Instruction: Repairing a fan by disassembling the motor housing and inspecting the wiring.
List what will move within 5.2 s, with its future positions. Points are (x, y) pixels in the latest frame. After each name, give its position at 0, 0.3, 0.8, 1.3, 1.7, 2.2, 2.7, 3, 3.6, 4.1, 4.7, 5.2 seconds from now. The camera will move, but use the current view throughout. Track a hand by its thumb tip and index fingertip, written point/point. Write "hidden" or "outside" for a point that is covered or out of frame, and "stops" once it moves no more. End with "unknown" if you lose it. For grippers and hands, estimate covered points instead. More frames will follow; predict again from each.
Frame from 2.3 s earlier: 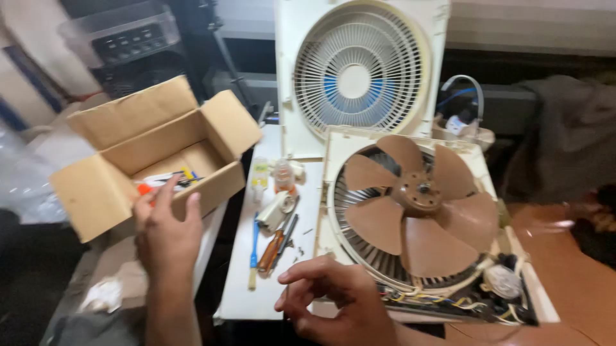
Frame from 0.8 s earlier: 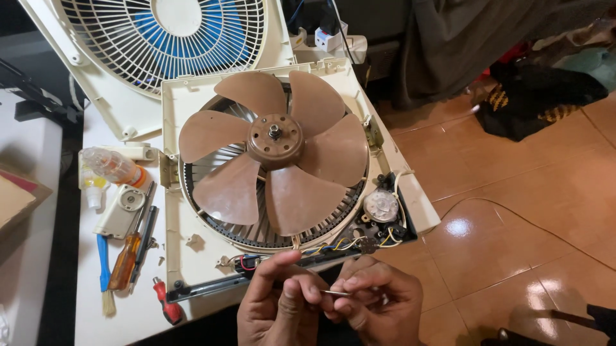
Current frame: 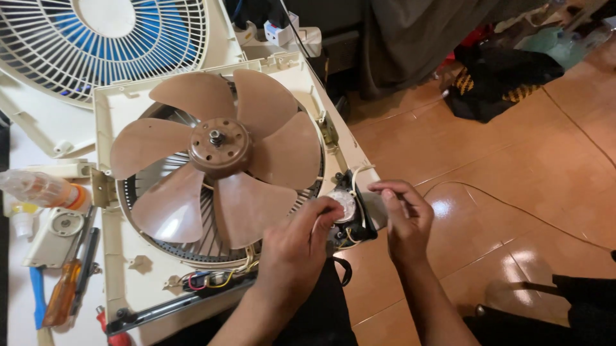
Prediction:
long metal screwdriver bit: (317, 222) hidden hidden hidden hidden (237, 237) outside outside outside outside outside hidden
left hand: (334, 214)/(335, 207) (335, 196)/(335, 192) (337, 198)/(337, 195) (345, 204)/(348, 201) (359, 204)/(346, 200) (251, 244)/(251, 226) outside outside outside outside outside (64, 327)/(57, 334)
right hand: (387, 196)/(374, 190) (367, 196)/(356, 190) (368, 197)/(358, 192) (369, 198)/(358, 193) (370, 195)/(358, 194) (354, 204)/(341, 206) (367, 173)/(358, 175) (227, 283)/(221, 284) (183, 341)/(170, 340) (181, 338)/(175, 334) (200, 317)/(187, 321) (184, 332)/(175, 330)

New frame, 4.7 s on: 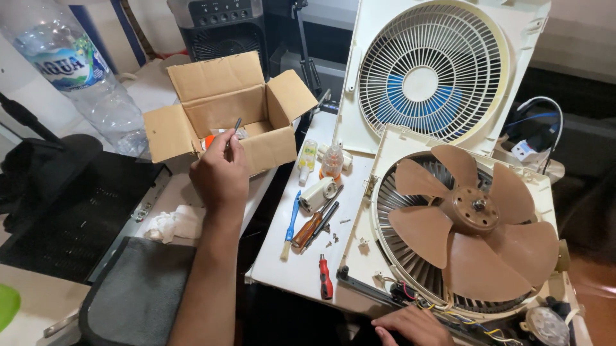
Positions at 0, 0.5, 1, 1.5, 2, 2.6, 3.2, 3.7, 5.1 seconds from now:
red screwdriver handle: (325, 278) (325, 278) (316, 281) (279, 227) (286, 231) (295, 272) stops
orange screwdriver bit holder: (331, 173) (331, 173) (331, 173) (322, 174) (325, 178) (312, 258) (312, 269) (313, 259) (313, 260)
clear plastic bit holder cap: (333, 159) (333, 159) (333, 159) (327, 160) (328, 162) (318, 242) (320, 258) (341, 222) (348, 261)
left hand: (232, 140)/(231, 132) (329, 267)/(318, 267) (327, 287)/(320, 278) (287, 235)/(291, 205) (296, 228)/(301, 215) (327, 270)/(307, 231) (316, 280)/(307, 250) (325, 275)/(307, 247) (320, 281)/(307, 247)
right hand: (382, 330)/(376, 326) (383, 333)/(380, 326) (361, 215)/(361, 212) (327, 169)/(327, 148) (326, 177)/(325, 156) (319, 260)/(313, 231) (319, 285)/(307, 253) (339, 245)/(334, 213) (330, 267)/(325, 251)

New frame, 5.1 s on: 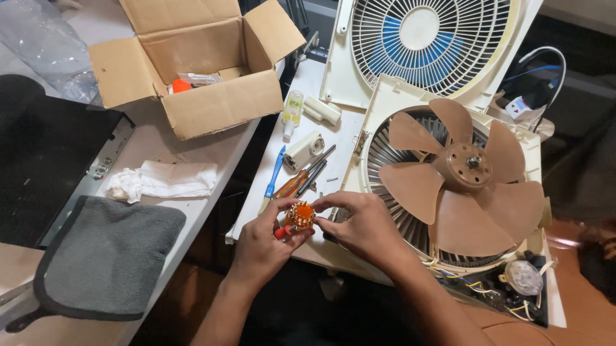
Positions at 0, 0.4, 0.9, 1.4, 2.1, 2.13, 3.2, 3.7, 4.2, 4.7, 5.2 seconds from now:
red screwdriver handle: (283, 232) (283, 236) (293, 248) (294, 251) (292, 239) (288, 238) (357, 267) (377, 279) (428, 260) (557, 281) (577, 287)
orange screwdriver bit holder: (301, 216) (306, 233) (318, 248) (319, 238) (306, 221) (308, 221) (319, 226) stops
clear plastic bit holder cap: (339, 217) (354, 233) (375, 241) (377, 241) (384, 255) (386, 258) (390, 286) (473, 309) (555, 332) outside (611, 339)
small precision screwdriver bit: hidden hidden hidden hidden (345, 242) (349, 244) (379, 268) (395, 281) (455, 280) hidden hidden
left hand: (310, 237)/(296, 203) (313, 247)/(314, 211) (324, 268)/(326, 226) (327, 262)/(324, 214) (311, 244)/(302, 203) (310, 243)/(296, 206) (364, 278)/(370, 261) (381, 286)/(390, 275) (426, 249)/(429, 237) (572, 297)/(567, 278) (577, 300)/(586, 280)
right hand: (322, 223)/(317, 207) (322, 231)/(325, 216) (339, 251)/(345, 231) (347, 248)/(340, 237) (365, 252)/(358, 241) (365, 253)/(359, 243) (397, 284)/(394, 272) (416, 290)/(410, 282) (461, 296)/(468, 284) (608, 322)/(606, 307) (572, 315)/(568, 300)

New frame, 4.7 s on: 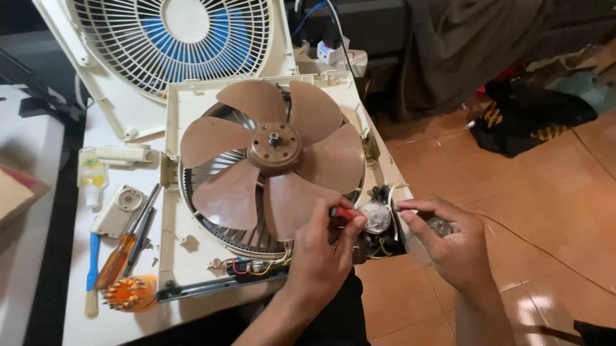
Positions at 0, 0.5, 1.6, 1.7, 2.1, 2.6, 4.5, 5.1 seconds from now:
red screwdriver handle: (346, 214) (372, 205) (369, 205) (365, 207) (374, 205) (380, 201) hidden hidden
clear plastic bit holder cap: (430, 235) (423, 226) (419, 212) (417, 213) (421, 217) (421, 214) (117, 290) (31, 315)
left hand: (362, 221)/(350, 207) (378, 216)/(373, 195) (377, 224)/(370, 208) (376, 223)/(365, 208) (378, 225)/(375, 204) (377, 227)/(383, 190) (347, 208)/(344, 179) (341, 211)/(335, 179)
right hand: (404, 220)/(400, 207) (392, 224)/(388, 211) (372, 216)/(381, 199) (374, 216)/(377, 201) (381, 213)/(381, 195) (378, 215)/(393, 201) (126, 292)/(112, 256) (40, 327)/outside

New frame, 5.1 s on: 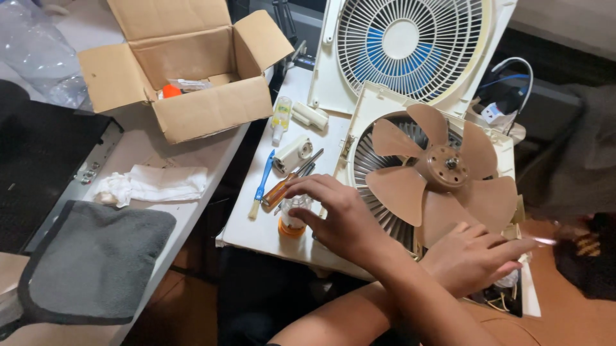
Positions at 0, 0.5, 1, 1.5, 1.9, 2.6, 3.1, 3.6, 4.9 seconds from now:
red screwdriver handle: hidden hidden (529, 258) (533, 253) (551, 271) (551, 274) (556, 275) (550, 276) (450, 269)
left hand: (516, 266)/(533, 237) (523, 262)/(536, 237) (535, 269)/(551, 242) (539, 274)/(546, 246) (542, 284)/(559, 268) (539, 287)/(567, 260) (561, 295)/(577, 266) (563, 298)/(563, 271) (457, 270)/(474, 256)
right hand: (295, 216)/(287, 196) (299, 220)/(293, 212) (319, 231)/(312, 211) (582, 278)/(584, 267) (537, 278)/(563, 277) (545, 277)/(558, 270) (533, 296)/(540, 287) (507, 294)/(523, 298) (459, 269)/(461, 265)

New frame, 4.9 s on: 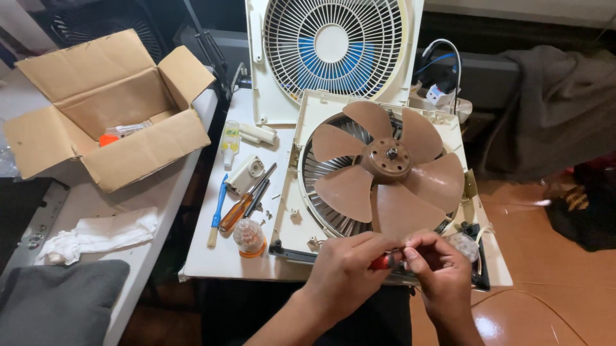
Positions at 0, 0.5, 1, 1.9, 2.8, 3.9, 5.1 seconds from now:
red screwdriver handle: (381, 261) (232, 195) (259, 193) (408, 213) (501, 218) (512, 224) (501, 225)
left hand: (390, 260)/(399, 244) (268, 196)/(266, 183) (258, 205)/(256, 201) (416, 232)/(418, 204) (499, 233)/(512, 210) (509, 236)/(532, 204) (513, 239)/(526, 217)
right hand: (409, 255)/(410, 251) (403, 266)/(401, 261) (477, 252)/(474, 250) (500, 236)/(492, 230) (475, 243)/(474, 239) stops

